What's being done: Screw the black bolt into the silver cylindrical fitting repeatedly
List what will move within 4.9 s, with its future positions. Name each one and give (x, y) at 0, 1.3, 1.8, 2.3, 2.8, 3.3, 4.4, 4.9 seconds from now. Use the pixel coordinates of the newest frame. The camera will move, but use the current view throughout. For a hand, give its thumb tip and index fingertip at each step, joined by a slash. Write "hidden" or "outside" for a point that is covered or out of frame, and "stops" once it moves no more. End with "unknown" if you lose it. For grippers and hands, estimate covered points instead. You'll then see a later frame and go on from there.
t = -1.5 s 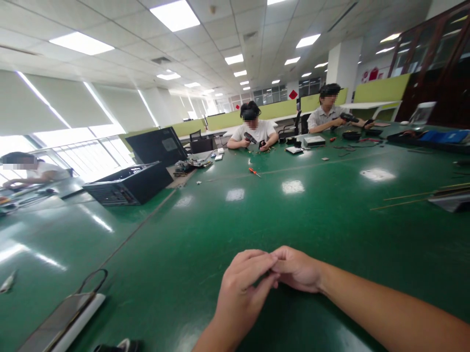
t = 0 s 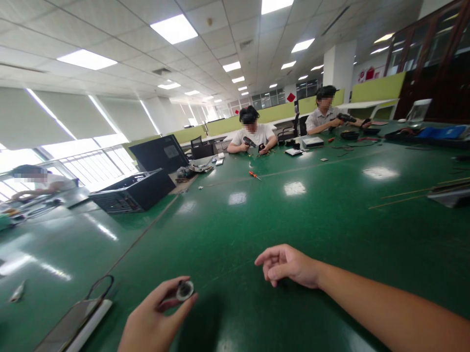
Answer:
silver cylindrical fitting with black shaft: (184, 290) (253, 248) (253, 248) (252, 248) (251, 247) (250, 246) (219, 255) hidden
small dark coil spring: hidden (272, 253) (272, 252) (272, 252) (272, 251) (276, 248) (284, 226) (284, 228)
left hand: (204, 288)/(201, 275) (264, 262)/(264, 250) (263, 261)/(264, 250) (263, 262)/(263, 249) (262, 260)/(262, 249) (262, 259)/(261, 247) (230, 262)/(223, 252) unknown
right hand: (268, 276)/(258, 263) (271, 258)/(268, 255) (272, 256)/(270, 255) (272, 256)/(270, 254) (271, 255)/(271, 253) (272, 252)/(274, 251) (285, 218)/(284, 232) (284, 219)/(287, 236)

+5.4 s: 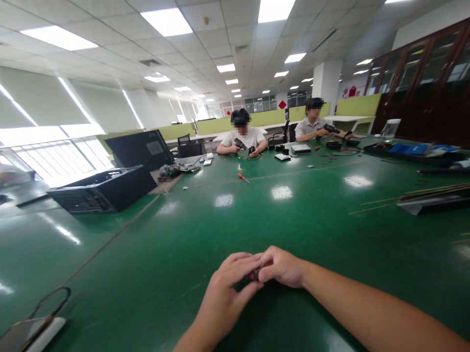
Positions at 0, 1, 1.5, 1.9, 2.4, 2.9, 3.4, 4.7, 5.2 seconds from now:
small dark coil spring: hidden hidden hidden hidden (252, 252) (256, 257) (256, 259) stops
right hand: (258, 283)/(253, 278) (255, 294)/(248, 284) (254, 296)/(247, 285) (254, 296)/(247, 283) (263, 269)/(251, 238) (258, 264)/(253, 259) (259, 263)/(256, 260) (259, 266)/(258, 262) (260, 267)/(258, 263)

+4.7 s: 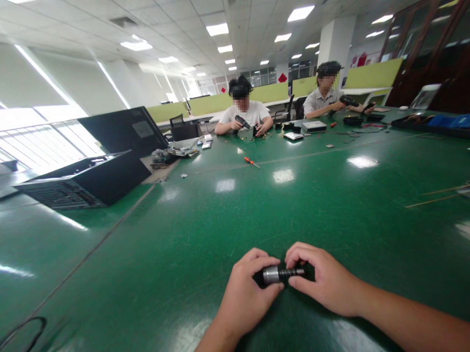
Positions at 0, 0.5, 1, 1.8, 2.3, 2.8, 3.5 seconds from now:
silver cylindrical fitting with black shaft: (272, 275) (272, 275) (272, 275) (274, 275) (275, 273) (275, 271) (263, 255)
left hand: (278, 284)/(284, 268) (277, 287)/(284, 269) (277, 287)/(284, 270) (278, 289)/(285, 271) (281, 286)/(285, 268) (285, 283)/(285, 265) (271, 259)/(266, 249)
right hand: (294, 280)/(292, 275) (294, 280)/(293, 276) (295, 281)/(293, 277) (294, 281)/(292, 279) (299, 281)/(282, 263) (291, 275)/(288, 276) (298, 242)/(302, 268)

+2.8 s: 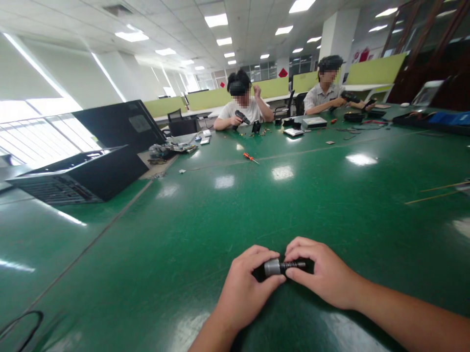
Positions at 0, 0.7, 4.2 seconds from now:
silver cylindrical fitting with black shaft: (273, 267) (261, 251) hidden
left hand: (282, 278)/(283, 261) (269, 255)/(264, 245) unknown
right hand: (289, 271)/(286, 271) (296, 238)/(300, 263) (301, 282)/(286, 273)

